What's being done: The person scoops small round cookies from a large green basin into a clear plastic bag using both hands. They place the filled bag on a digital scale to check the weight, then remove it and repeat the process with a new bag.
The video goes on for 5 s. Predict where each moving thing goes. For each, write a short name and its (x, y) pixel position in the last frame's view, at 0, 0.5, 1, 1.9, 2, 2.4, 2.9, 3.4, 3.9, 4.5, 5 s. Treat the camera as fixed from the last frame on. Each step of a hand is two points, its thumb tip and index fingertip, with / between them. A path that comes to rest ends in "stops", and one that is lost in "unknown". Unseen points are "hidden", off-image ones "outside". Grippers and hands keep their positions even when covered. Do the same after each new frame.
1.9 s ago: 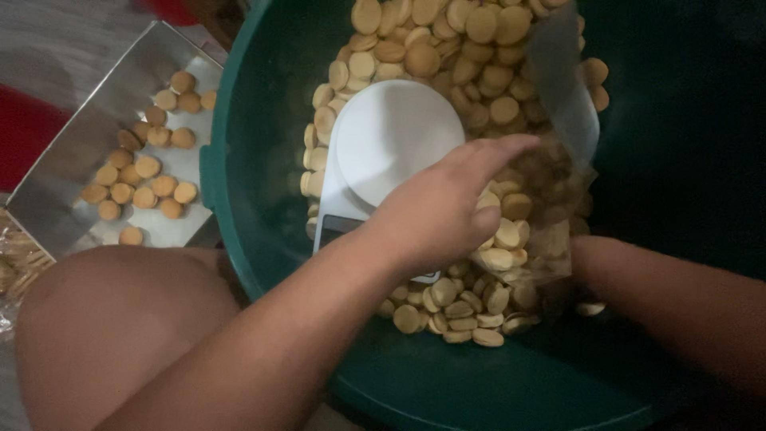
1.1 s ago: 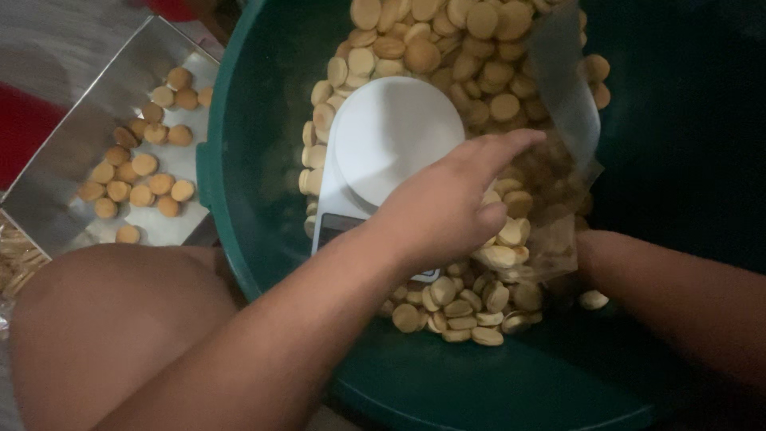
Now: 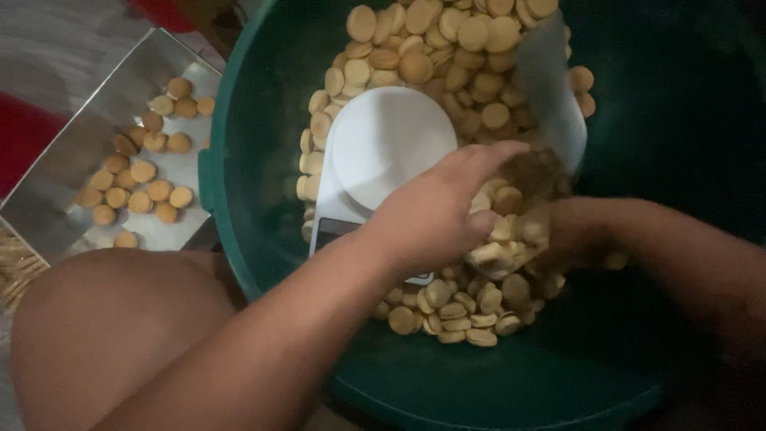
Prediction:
clear plastic bag of cookies: (512, 218) (527, 218) (503, 237) (514, 253) (513, 253) (517, 232) (538, 207) (530, 222) (535, 235) stops
handful of round cookies: hidden (676, 136) (527, 171) (513, 221) (515, 223) (520, 229) hidden hidden hidden hidden hidden
left hand: (484, 218)/(520, 138) (492, 222)/(526, 149) (510, 225)/(502, 173) (491, 218)/(502, 175) (492, 219)/(501, 176) (493, 225)/(498, 169) (493, 236)/(520, 171) (485, 225)/(511, 153) (484, 235)/(522, 170) (485, 236)/(513, 167) (493, 212)/(512, 181)

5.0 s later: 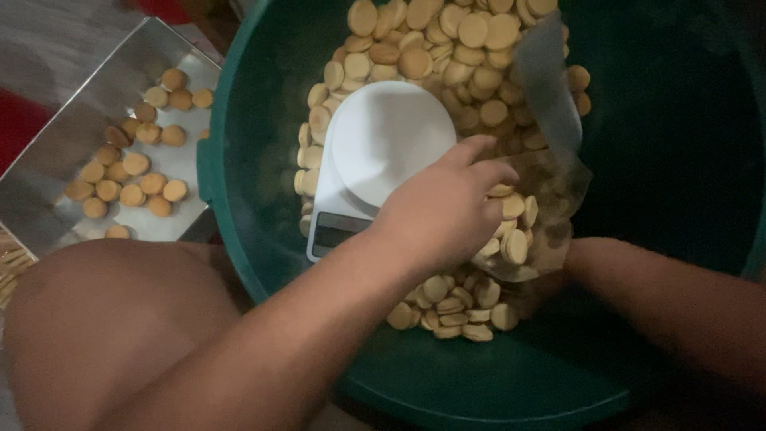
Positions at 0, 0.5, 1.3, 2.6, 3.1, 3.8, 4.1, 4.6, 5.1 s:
left hand: (490, 202)/(509, 173) (487, 207)/(513, 178) (481, 207)/(515, 180) (488, 217)/(519, 155) (492, 212)/(517, 153) (507, 222)/(528, 155) (514, 232)/(537, 166) (498, 214)/(521, 157) (476, 217)/(508, 169)
right hand: (490, 268)/(485, 257) (495, 274)/(490, 259) (489, 292)/(478, 269) (486, 320)/(469, 291) (470, 347)/(459, 338) (534, 225)/(525, 211) (561, 260)/(559, 249) (524, 249)/(505, 230) (531, 258)/(524, 214)

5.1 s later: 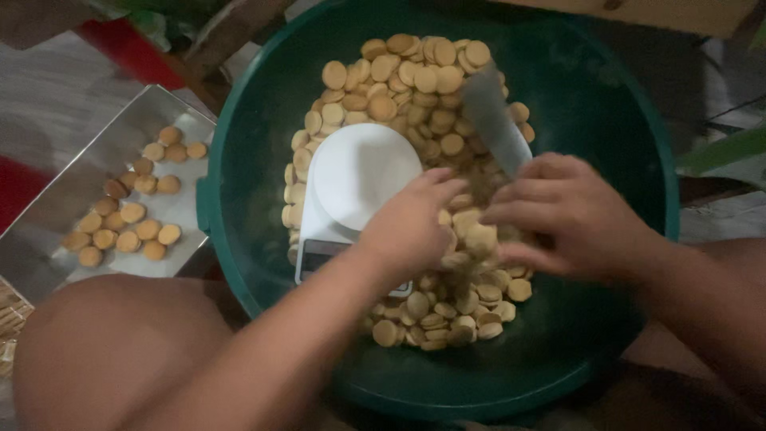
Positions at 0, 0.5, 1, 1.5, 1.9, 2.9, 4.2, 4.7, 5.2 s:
clear plastic bag of cookies: (474, 233) (472, 213) (346, 125) (374, 186) (467, 186) (403, 188) (411, 185) stops
white digital kitchen scale: (358, 206) (367, 208) (362, 217) (364, 212) (366, 210) (396, 248) stops
left hand: (441, 228)/(463, 186) (354, 217)/(340, 199) (315, 188)/(285, 159) (326, 216)/(305, 180) (327, 236)/(317, 210) (340, 241)/(329, 230) (329, 239)/(321, 219) (326, 249)/(317, 214) (324, 240)/(312, 208)
right hand: (488, 258)/(478, 220) (486, 190)/(483, 185) (376, 154)/(366, 150) (407, 183)/(404, 176) (485, 127)/(494, 121) (442, 205)/(428, 191) (481, 333)/(452, 257) (486, 340)/(461, 306) (509, 327)/(496, 320)

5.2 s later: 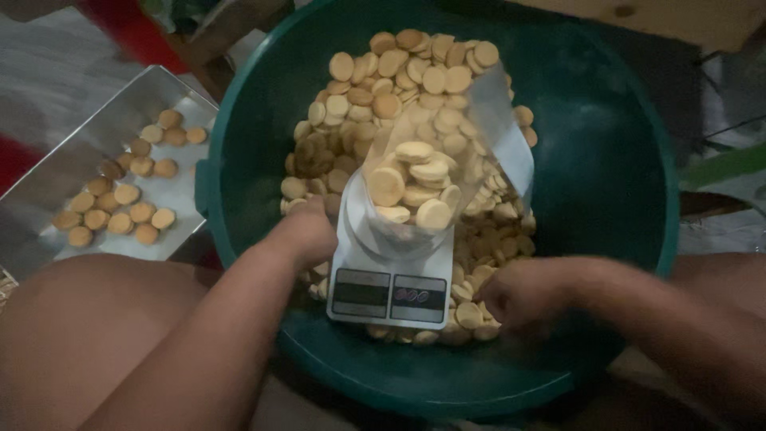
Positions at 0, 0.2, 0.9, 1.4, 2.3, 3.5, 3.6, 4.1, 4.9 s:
clear plastic bag of cookies: (414, 182) (414, 182) (414, 182) (452, 216) (439, 205) (430, 194) (444, 196) (491, 212) (532, 222)
a few round cookies: hidden (520, 223) (557, 206) (521, 258) hidden hidden hidden hidden hidden
left hand: (324, 230)/(314, 197) (326, 236)/(316, 204) (320, 239)/(317, 203) (329, 236)/(318, 197) (346, 214)/(345, 195) (341, 180)/(412, 185) (353, 187)/(428, 199) (399, 190)/(458, 221) (369, 196)/(378, 216)
right hand: (507, 328)/(493, 321) (519, 220)/(509, 216) (559, 165)/(552, 154) (512, 236)/(508, 224) (458, 233)/(450, 215) (497, 225)/(434, 140) (506, 228)/(454, 136) (589, 217)/(527, 184) (598, 219)/(596, 213)

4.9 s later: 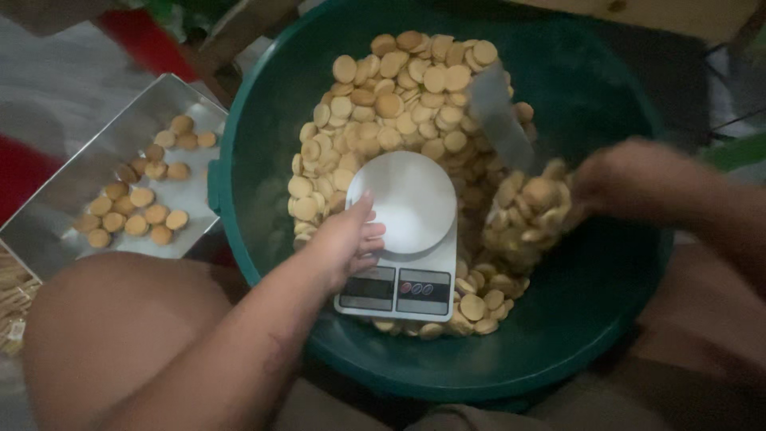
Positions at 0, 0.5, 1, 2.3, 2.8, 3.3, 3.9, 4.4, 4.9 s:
clear plastic bag of cookies: (529, 213) (525, 218) (561, 195) hidden hidden hidden hidden hidden hidden
left hand: (367, 197)/(379, 217) (375, 204)/(384, 222) (378, 205)/(386, 225) (393, 231)/(384, 244) (397, 235)/(385, 250) (402, 258)/(389, 249) (393, 265)/(389, 257) (390, 256)/(390, 247) (385, 255)/(380, 242)
right hand: (592, 206)/(591, 200) (569, 244)/(568, 227) (619, 169)/(620, 171) (586, 194)/(576, 185) (546, 196)/(540, 179) (516, 228)/(515, 214) (490, 211)/(499, 183) (532, 160)/(543, 139) (535, 148)/(534, 146)

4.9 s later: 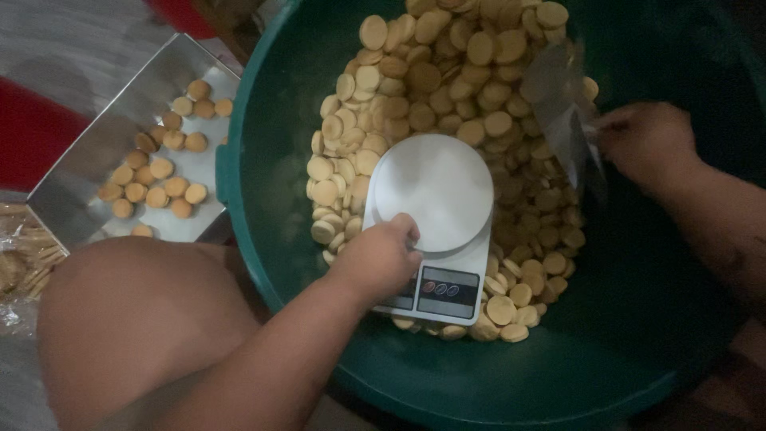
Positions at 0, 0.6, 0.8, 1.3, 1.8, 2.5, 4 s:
empty clear plastic bag with label: (565, 117) (555, 114) (555, 114) (542, 241) (501, 250) (498, 226) (503, 215)
left hand: (415, 256)/(410, 240) (419, 257)/(413, 242) (422, 256)/(414, 240) (458, 219)/(430, 149) (504, 233)/(505, 202) (516, 149)/(536, 149) (483, 184)/(489, 145)
right hand: (601, 134)/(599, 131) (584, 131)/(588, 127) (586, 131)/(589, 127) (564, 220)/(560, 222) (520, 241)/(489, 257) (513, 164)/(485, 202) (563, 177)/(571, 188)

